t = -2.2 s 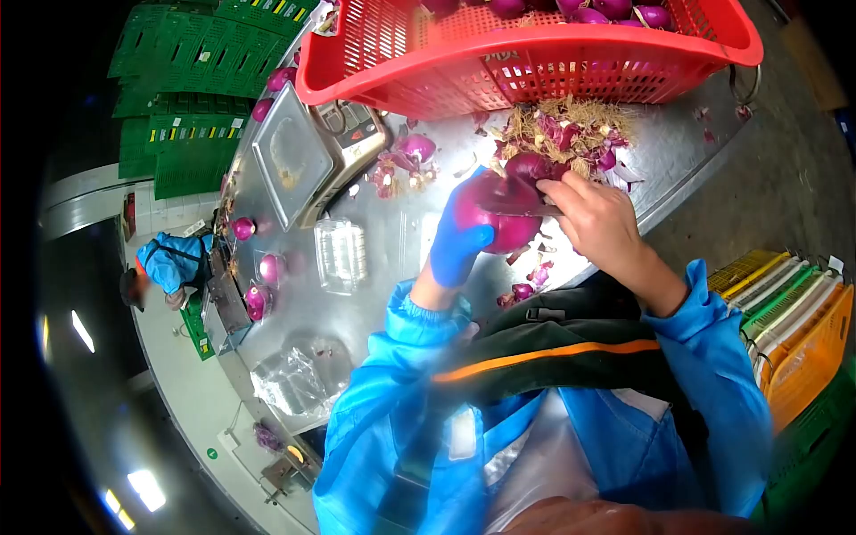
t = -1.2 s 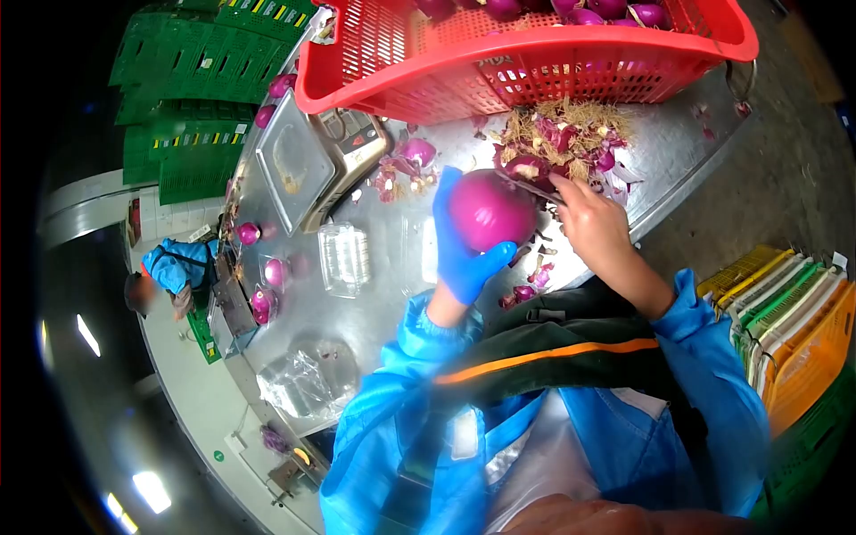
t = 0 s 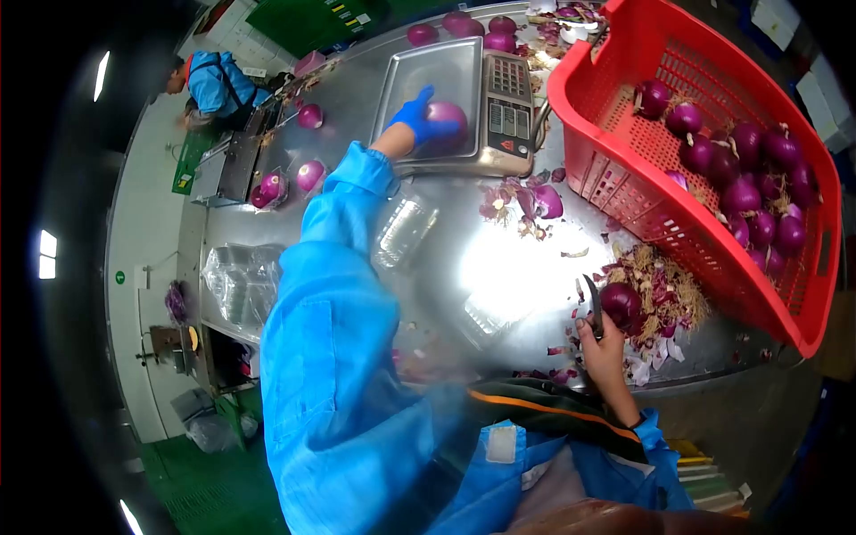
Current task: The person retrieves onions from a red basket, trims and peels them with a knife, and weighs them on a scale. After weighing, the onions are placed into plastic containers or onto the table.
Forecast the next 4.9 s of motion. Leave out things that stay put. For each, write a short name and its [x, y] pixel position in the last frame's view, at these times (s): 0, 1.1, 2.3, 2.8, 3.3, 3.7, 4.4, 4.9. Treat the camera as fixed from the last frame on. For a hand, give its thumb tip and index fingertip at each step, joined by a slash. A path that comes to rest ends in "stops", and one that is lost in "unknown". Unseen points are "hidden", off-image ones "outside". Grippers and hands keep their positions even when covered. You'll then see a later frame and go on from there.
curved knife: [597, 310] [563, 272] [555, 278] [526, 247] [494, 265] [496, 273] [547, 301] [596, 321]
red onion: [443, 126] [492, 246] [493, 291] [406, 233] [280, 218] stops
clear plastic tray: [499, 308] [499, 308] [489, 309] [406, 244] [282, 221] stops
left hand: [453, 127]/[430, 88] [507, 281]/[482, 205] [475, 292]/[460, 260] [376, 252]/[381, 240] [292, 228]/[281, 226] [416, 245]/[410, 227] [411, 250]/[394, 254] [692, 195]/[728, 170]
right hand: [579, 325]/[580, 324] [543, 290]/[566, 268] [549, 296]/[558, 290] [510, 269]/[508, 257] [481, 283]/[482, 286] [485, 290]/[486, 292] [541, 316]/[539, 311] [587, 333]/[593, 329]

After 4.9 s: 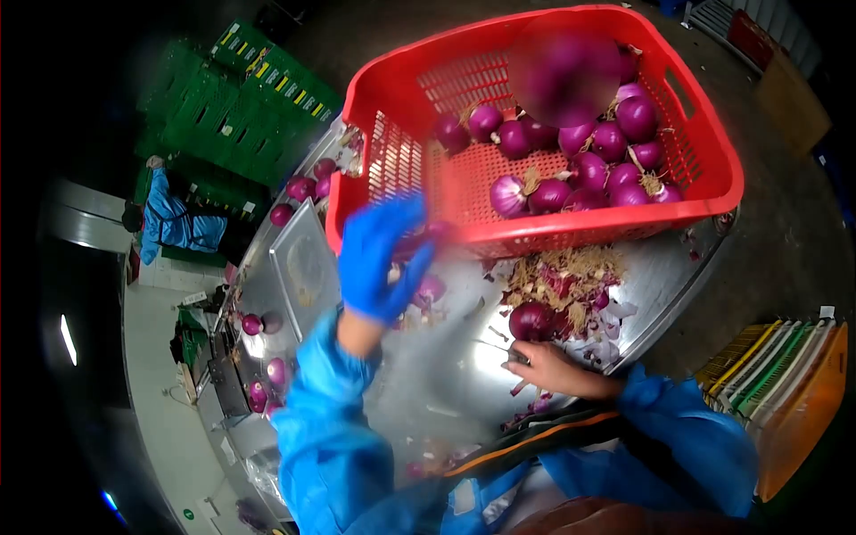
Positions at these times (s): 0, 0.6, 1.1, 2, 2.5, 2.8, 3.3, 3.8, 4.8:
curved knife: [511, 353] [568, 333] [614, 261] [608, 326] [537, 367] [565, 323] [554, 334] [546, 367] [542, 346]
red onion: hidden [576, 57] [540, 204] [483, 409] [503, 389] [509, 411] [510, 345] [520, 388] [507, 353]
left hand: [429, 243]/[419, 205] [573, 77]/[581, 29] [532, 199]/[523, 153] [462, 403]/[491, 351] [476, 378]/[511, 342] [477, 398]/[535, 364] [521, 385]/[481, 306] [505, 398]/[529, 349] [521, 373]/[472, 318]
right hand: [508, 369]/[516, 360] [567, 341]/[565, 333] [625, 286]/[625, 262] [614, 322]/[606, 305] [561, 360]/[543, 346] [569, 329]/[561, 313] [546, 336]/[538, 353] [563, 354]/[541, 340] [553, 351]/[551, 326]

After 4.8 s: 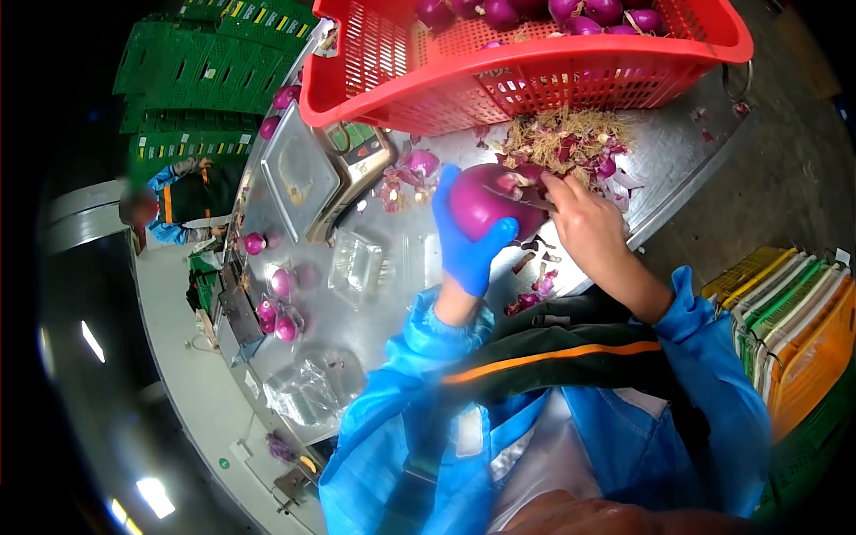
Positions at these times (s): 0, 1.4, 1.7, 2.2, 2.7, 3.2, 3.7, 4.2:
curved knife: [538, 202] [467, 231] [486, 199] [479, 207] [476, 211] [471, 211] [466, 214] [424, 227]
red onion: [495, 205] [462, 240] [438, 241] [352, 214] [312, 186] [316, 184] [429, 262] [451, 262]
clear plastic tray: [425, 259] [425, 259] [425, 259] [425, 259] [425, 259] [425, 259] [425, 259] [449, 281]
left hand: [511, 224]/[454, 170] [437, 246]/[455, 205] [396, 243]/[422, 211] [342, 220]/[322, 193] [314, 188]/[281, 163] [324, 189]/[284, 176] [441, 279]/[403, 236] [432, 295]/[419, 281]
right hand: [552, 209]/[547, 177] [486, 228]/[481, 209] [463, 213]/[483, 188] [470, 215]/[478, 204] [473, 228]/[482, 215] [471, 226]/[473, 209] [467, 235]/[470, 225] [431, 250]/[432, 239]

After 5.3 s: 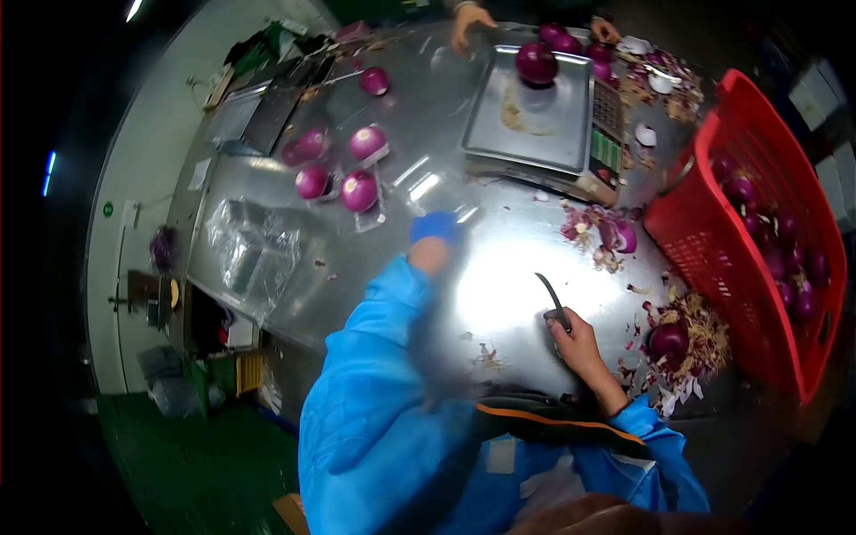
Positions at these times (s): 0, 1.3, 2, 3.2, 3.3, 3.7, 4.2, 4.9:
curved knife: [558, 308] [666, 357] [709, 373] [716, 381] [700, 367] [689, 375] [692, 382] [677, 379]
red onion: hidden [804, 245] [822, 243] [684, 379] [674, 374] [686, 363] [673, 368] [655, 388]
clear plastic tray: [435, 195] hidden hidden [556, 294] stops
left hand: [456, 233]/[454, 221] [789, 246]/[813, 213] [826, 260]/[822, 220] [694, 381]/[686, 330] [693, 380]/[686, 347] [688, 390]/[688, 321] [677, 403]/[685, 331] [661, 403]/[672, 356]
right hand: [552, 323]/[550, 317] [662, 367]/[662, 360] [709, 375]/[706, 372] [717, 391]/[704, 363] [698, 380]/[683, 360] [682, 393]/[695, 380] [699, 379]/[679, 369] [682, 386]/[690, 371]

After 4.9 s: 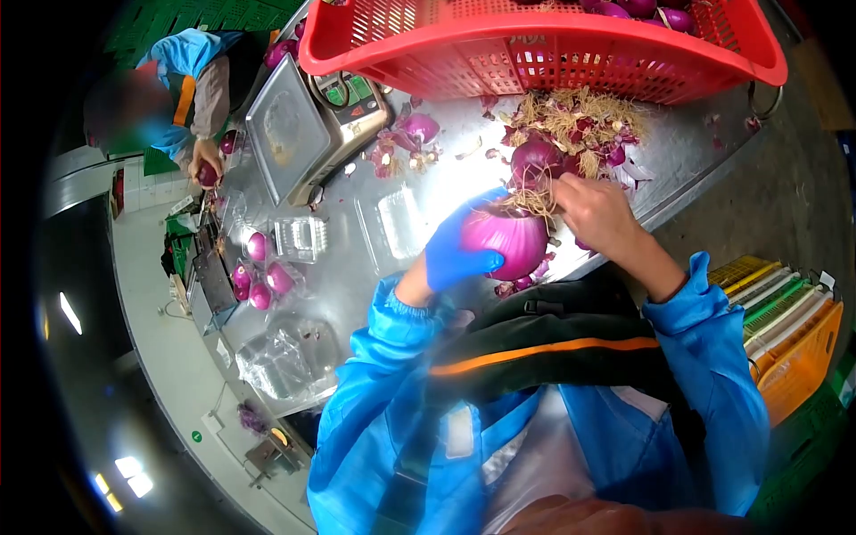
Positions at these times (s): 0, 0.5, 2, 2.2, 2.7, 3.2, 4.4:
curved knife: [546, 203] [539, 176] [456, 207] [451, 212] [430, 228] [405, 235] [445, 231]
red onion: [504, 241] [493, 206] [397, 234] [394, 232] [265, 293] [283, 325] [280, 326]
clear plastic tray: [393, 225] [393, 225] [393, 225] [394, 246] [270, 300] [288, 326] [286, 327]
clear plastic tray: hidden hidden hidden hidden [237, 272] [237, 272] [272, 233]
left hand: [498, 261]/[498, 194] [514, 240]/[467, 163] [385, 257]/[365, 247] [384, 248]/[378, 237] [278, 311]/[274, 306] [298, 320]/[297, 324] [286, 226]/[286, 228]
right hand: [565, 202]/[551, 183] [535, 199]/[535, 167] [453, 229]/[456, 231] [452, 238]/[455, 238] [428, 246]/[439, 248] [405, 254]/[415, 256] [445, 251]/[452, 248]

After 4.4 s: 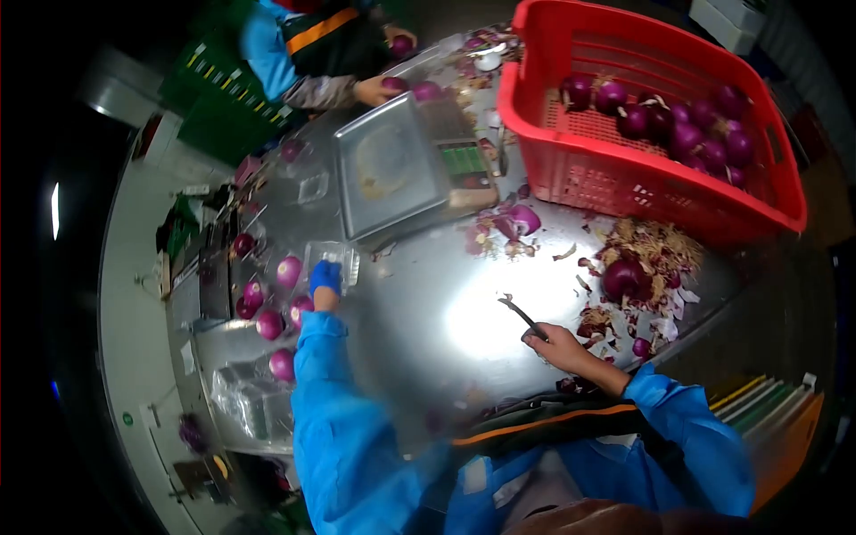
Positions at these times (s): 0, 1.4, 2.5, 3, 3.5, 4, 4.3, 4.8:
curved knife: [528, 321] hidden [667, 297] [674, 292] [647, 302] [664, 283] [661, 290] [632, 288]
red onion: hidden [612, 97] [662, 306] [644, 295] [638, 297] [647, 300] [623, 296] [634, 322]
clear plastic tray: [330, 265] hidden [534, 294] stops
left hand: [336, 264]/[333, 266] [616, 99]/[617, 88] [668, 311]/[656, 270] [656, 315]/[629, 256] [658, 320]/[619, 258] [657, 335]/[653, 255] [631, 306]/[607, 268] [637, 349]/[627, 287]
right hand: [527, 340]/[528, 339] [646, 292]/[630, 270] [682, 294]/[683, 275] [671, 308]/[659, 286] [655, 310]/[661, 284] [669, 284]/[638, 280] [652, 306]/[653, 273] [648, 298]/[641, 279]

